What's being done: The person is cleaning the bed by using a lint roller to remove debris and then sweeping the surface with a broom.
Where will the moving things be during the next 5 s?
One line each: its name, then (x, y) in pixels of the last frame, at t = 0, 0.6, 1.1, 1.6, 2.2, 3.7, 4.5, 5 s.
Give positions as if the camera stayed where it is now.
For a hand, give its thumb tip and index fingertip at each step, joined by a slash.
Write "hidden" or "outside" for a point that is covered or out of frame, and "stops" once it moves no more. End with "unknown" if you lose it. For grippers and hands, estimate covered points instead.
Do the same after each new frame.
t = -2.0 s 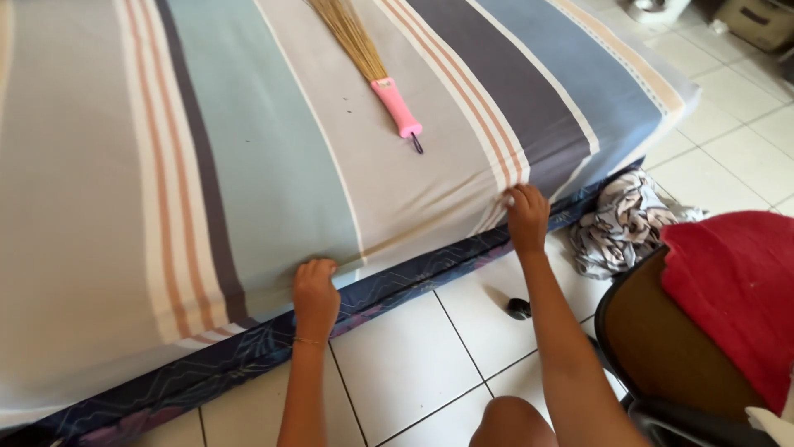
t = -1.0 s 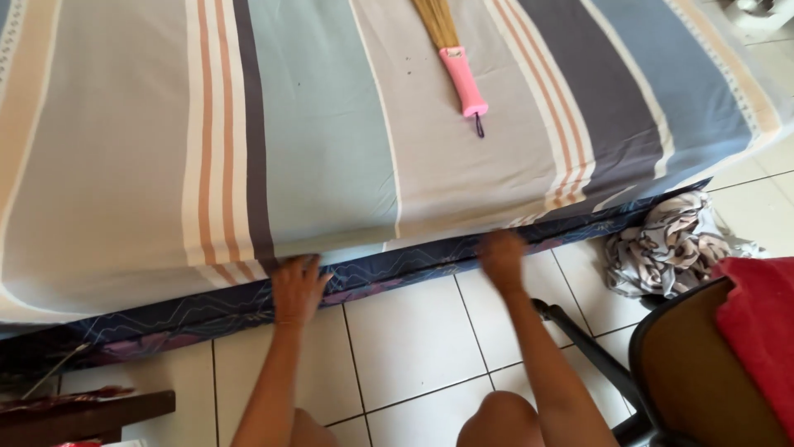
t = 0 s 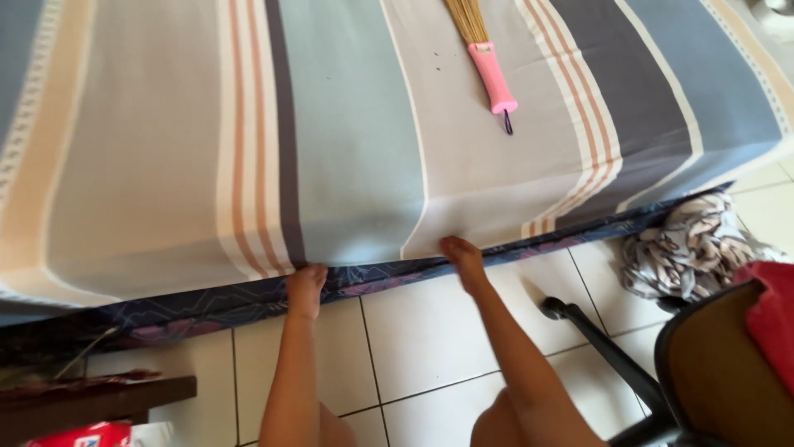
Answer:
striped bed sheet: (372, 137) (374, 144) (376, 149) (380, 142) (379, 138) (372, 127) (376, 130) (392, 125)
left hand: (318, 266)/(317, 259) (287, 252)/(295, 245) (293, 257)/(296, 248) (284, 258)/(320, 275) (280, 254)/(315, 259) (276, 251)/(305, 260) (275, 251)/(305, 261) (272, 246)/(298, 250)
right hand: (449, 244)/(447, 237) (473, 222)/(452, 217) (543, 217)/(527, 207) (543, 224)/(549, 229) (595, 209)/(577, 218) (577, 220)/(588, 206) (582, 218)/(576, 217) (609, 204)/(585, 200)

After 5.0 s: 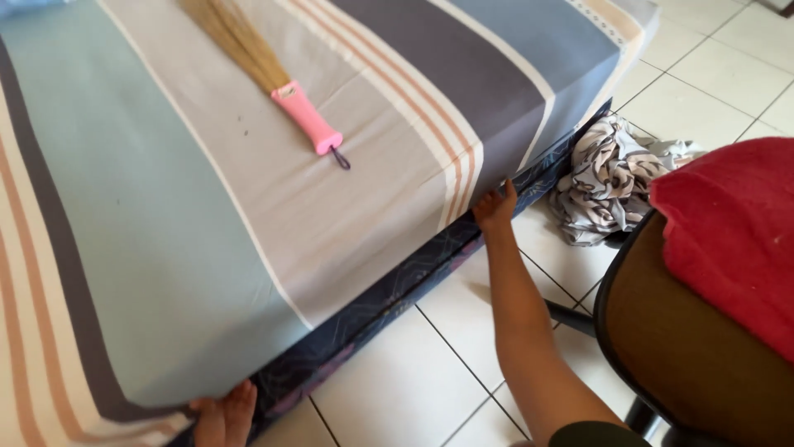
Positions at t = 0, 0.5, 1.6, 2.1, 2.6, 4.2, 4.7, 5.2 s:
stick broom with pink handle: (261, 62) (261, 62) (218, 106) hidden (64, 432) outside outside outside
striped bed sheet: (273, 192) (265, 198) (186, 178) stops
left hand: (187, 388)/(222, 374) (197, 388)/(224, 383) (249, 392)/(259, 402) outside outside (131, 272)/(144, 269) outside outside
right hand: (506, 176)/(485, 181) (504, 163)/(476, 158) (328, 179)/(341, 191) outside (308, 245)/(322, 242) outside (493, 234)/(496, 180) outside

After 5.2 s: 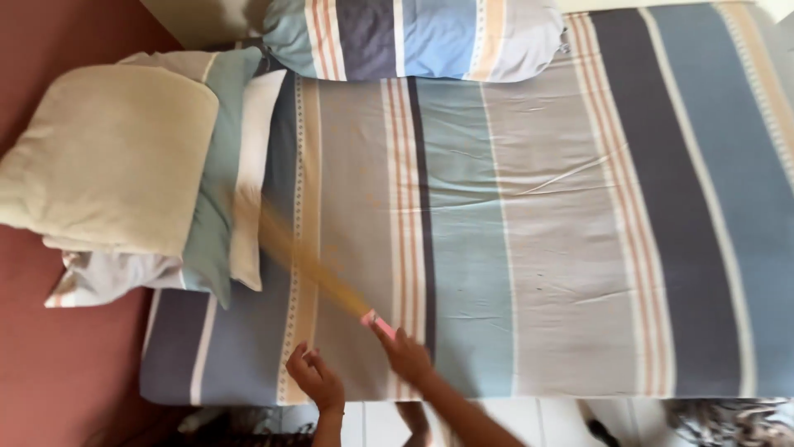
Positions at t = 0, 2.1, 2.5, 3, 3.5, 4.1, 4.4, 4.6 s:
stick broom with pink handle: (316, 271) (633, 94) (644, 74) (730, 42) (761, 82) (759, 91) outside (663, 110)
right hand: (398, 335)/(381, 313) (645, 156)/(657, 145) (661, 136)/(661, 118) (721, 95)/(720, 87) (686, 135)/(707, 123) (723, 155)/(735, 151) (761, 184)/(754, 190) (709, 198)/(712, 174)

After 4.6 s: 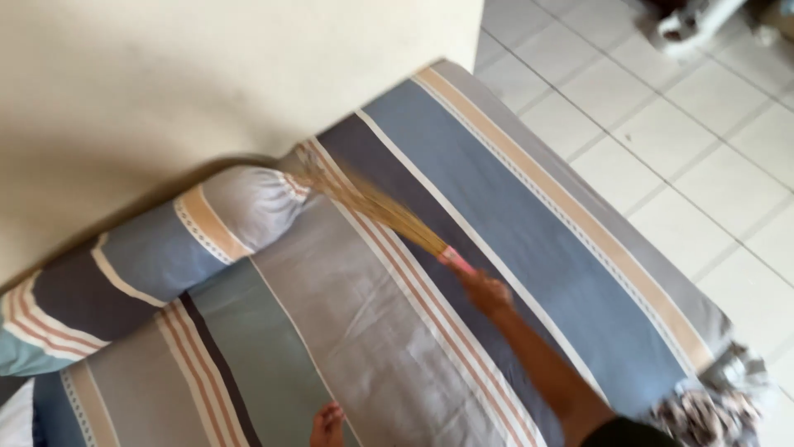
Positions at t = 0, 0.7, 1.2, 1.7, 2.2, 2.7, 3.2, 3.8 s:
stick broom with pink handle: (395, 217) (632, 441) (349, 247) (219, 434) outside outside outside outside
left hand: (338, 403)/(335, 396) outside outside outside outside outside outside outside
right hand: (477, 269)/(463, 252) (559, 381)/(548, 358) (384, 366)/(380, 344) outside/(320, 442) outside outside outside outside

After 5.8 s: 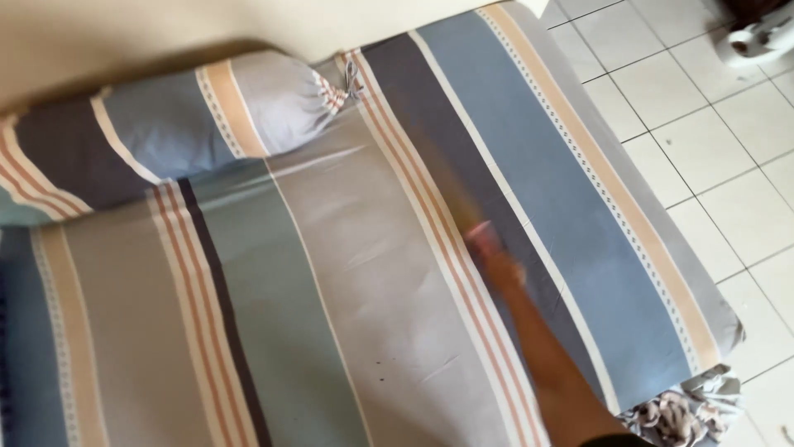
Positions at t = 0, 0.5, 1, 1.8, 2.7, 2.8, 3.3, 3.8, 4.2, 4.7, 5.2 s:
stick broom with pink handle: (455, 192) (530, 130) (557, 307) (669, 346) (562, 341) (700, 306) (634, 327) outside outside (763, 105) (621, 79)
right hand: (474, 252)/(491, 250) (519, 192)/(526, 173) (565, 414)/(556, 419) outside/(629, 441) (658, 361)/(679, 392) (715, 337)/(701, 311) (769, 368)/(727, 343) outside outside outside (754, 71)/(743, 70)

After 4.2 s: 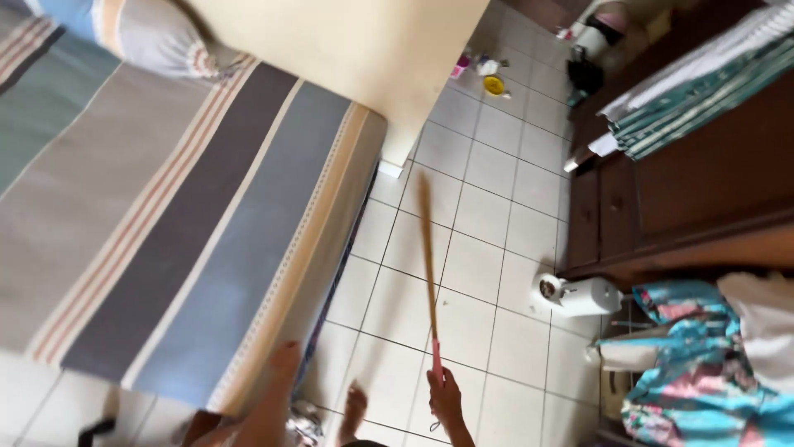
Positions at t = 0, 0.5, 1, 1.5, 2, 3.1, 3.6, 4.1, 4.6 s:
stick broom with pink handle: (429, 276) (367, 248) (321, 173) (294, 106) (264, 71) (312, 181) (288, 137) (287, 119) (208, 134)
left hand: (299, 339)/(298, 338) (319, 316)/(320, 308) (286, 266)/(290, 261) (288, 202)/(290, 202) (286, 175)/(292, 171) (330, 271)/(330, 271) (269, 288)/(266, 286) (254, 253)/(217, 252) (247, 262)/(215, 273)
right hand: (429, 372)/(429, 376) (425, 332)/(430, 328) (397, 235)/(401, 234) (382, 160)/(384, 158) (338, 138)/(340, 141) (364, 211)/(348, 207) (328, 202)/(308, 180) (310, 167)/(307, 154) (251, 170)/(256, 174)

